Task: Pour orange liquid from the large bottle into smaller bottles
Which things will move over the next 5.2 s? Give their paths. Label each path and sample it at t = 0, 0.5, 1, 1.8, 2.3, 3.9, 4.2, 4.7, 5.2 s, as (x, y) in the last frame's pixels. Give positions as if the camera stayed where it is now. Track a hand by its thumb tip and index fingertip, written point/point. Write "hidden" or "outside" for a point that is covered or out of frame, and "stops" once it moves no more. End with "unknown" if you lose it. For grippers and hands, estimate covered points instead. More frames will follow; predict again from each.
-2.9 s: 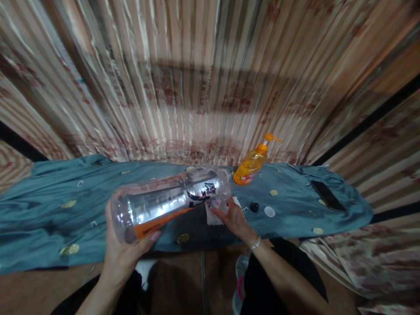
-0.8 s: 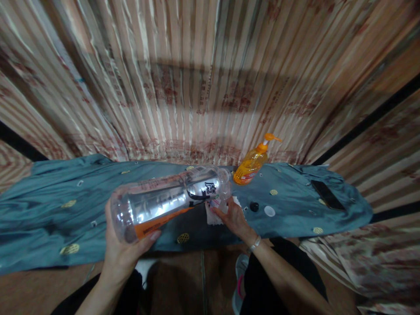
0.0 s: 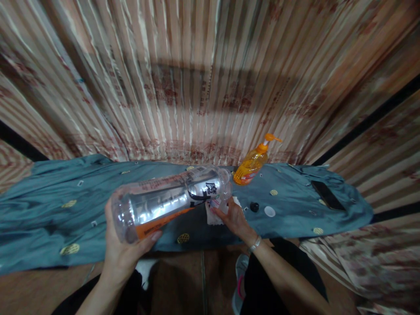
left hand: (160, 225)/(133, 195) (160, 226)/(132, 194) (161, 227)/(126, 189) stops

